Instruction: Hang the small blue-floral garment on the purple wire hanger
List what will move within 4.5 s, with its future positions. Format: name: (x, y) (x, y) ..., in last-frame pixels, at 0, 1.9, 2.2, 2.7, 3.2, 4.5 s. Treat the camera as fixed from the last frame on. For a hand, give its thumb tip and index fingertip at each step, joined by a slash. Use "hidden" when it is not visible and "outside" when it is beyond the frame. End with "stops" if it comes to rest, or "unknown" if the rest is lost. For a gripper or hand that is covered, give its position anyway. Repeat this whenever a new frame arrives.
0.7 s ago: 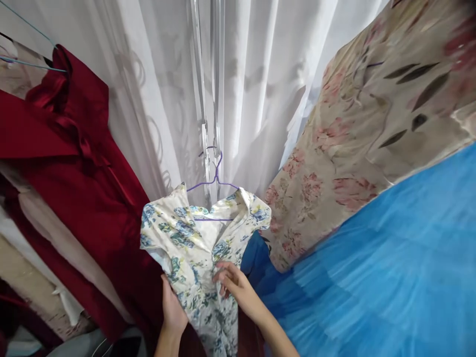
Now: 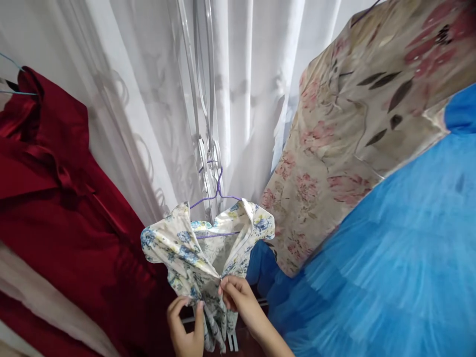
small blue-floral garment: (205, 273) (241, 284) (253, 307) (295, 334) (258, 280) (217, 268)
left hand: (202, 304)/(188, 298) (188, 249)/(189, 253) (235, 264)/(239, 270) (269, 317)/(266, 303) (223, 296)/(220, 284) (158, 223)/(161, 222)
right hand: (220, 279)/(218, 295) (239, 253)/(237, 267) (248, 290)/(249, 279) (291, 271)/(286, 282) (247, 214)/(237, 217) (250, 215)/(242, 211)

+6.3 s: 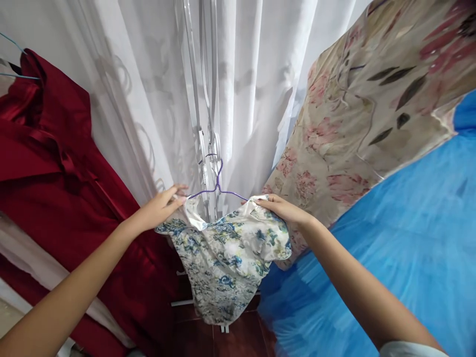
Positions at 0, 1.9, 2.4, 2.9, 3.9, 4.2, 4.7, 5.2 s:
small blue-floral garment: (225, 258) hidden (205, 274) (201, 261) (216, 254) (214, 252) (205, 243) (210, 251)

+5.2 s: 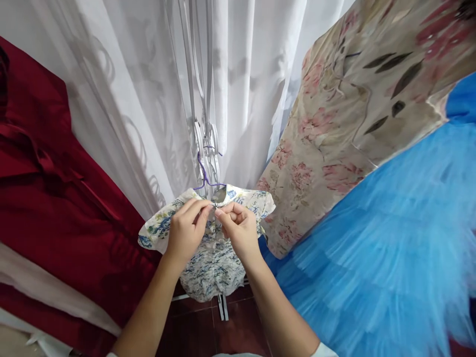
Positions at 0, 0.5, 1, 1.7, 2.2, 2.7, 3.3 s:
small blue-floral garment: (212, 248) (204, 244) (244, 240) (255, 310) (230, 326) (225, 286) (214, 260)
left hand: (209, 210)/(213, 206) (130, 223)/(134, 225) (201, 250)/(204, 250) (246, 266)/(249, 262) (218, 342)/(217, 311) (162, 287)/(163, 289) (163, 232)/(170, 230)
right hand: (216, 210)/(221, 219) (208, 243)/(216, 248) (238, 251)/(242, 258) (250, 279)/(247, 294) (219, 287)/(224, 301) (244, 236)/(244, 243) (244, 217)/(251, 223)

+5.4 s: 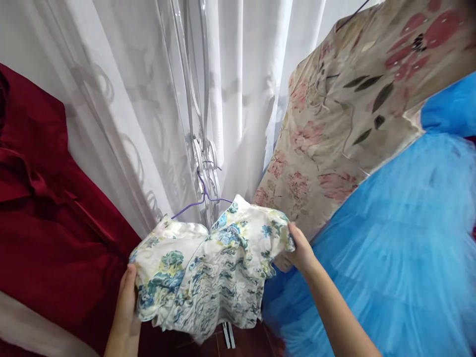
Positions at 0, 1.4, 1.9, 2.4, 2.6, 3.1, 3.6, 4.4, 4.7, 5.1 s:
small blue-floral garment: (212, 273) hidden hidden (205, 268) (207, 270) (220, 284) (231, 276) (212, 248) (226, 255) (258, 293)
right hand: (284, 222)/(271, 221) (346, 320)/(314, 306) (281, 273)/(274, 268) unknown

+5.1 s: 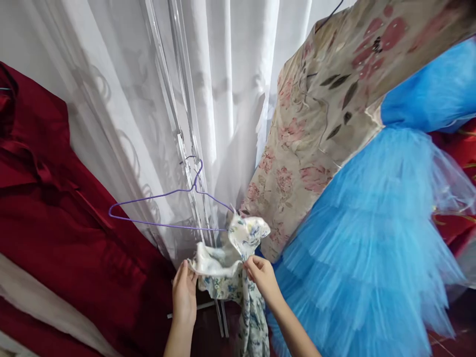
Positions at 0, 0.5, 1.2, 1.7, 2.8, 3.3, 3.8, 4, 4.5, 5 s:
small blue-floral garment: (237, 273) (247, 321) (213, 267) (195, 233) (190, 291) (201, 283) (210, 276) (207, 265) (190, 266) (195, 245)
purple wire hanger: (190, 200) (190, 200) (190, 200) (190, 200) (165, 230) (179, 210) (190, 196) stops
left hand: (188, 261)/(190, 260) (243, 296)/(242, 285) (192, 269)/(184, 280) (127, 216)/(134, 212) (175, 198)/(176, 211) unknown
right hand: (245, 263)/(246, 273) (239, 303)/(243, 311) (231, 206)/(230, 205) (229, 197)/(223, 192) (278, 284)/(246, 277) unknown

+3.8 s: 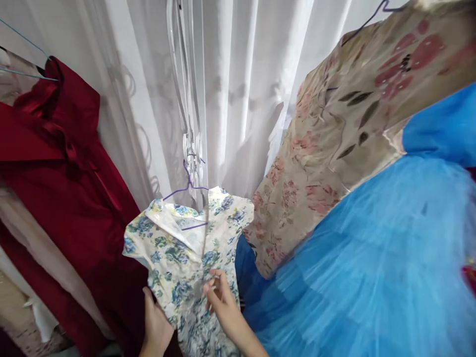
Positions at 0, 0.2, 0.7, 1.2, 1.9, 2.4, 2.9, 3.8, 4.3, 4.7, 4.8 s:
small blue-floral garment: (192, 273) (192, 262) (177, 259) (185, 241) (174, 252) (175, 236) (189, 260) (215, 257) (185, 241) (171, 235) (173, 239)
right hand: (207, 285)/(208, 277) (197, 262)/(200, 268) (188, 257)/(191, 266) (184, 254)/(187, 266) (182, 208)/(182, 219) (186, 225)/(190, 236) (192, 250)/(195, 258) (233, 201)/(239, 206) (214, 202)/(214, 207) (216, 204)/(215, 201) (218, 211)/(217, 209)

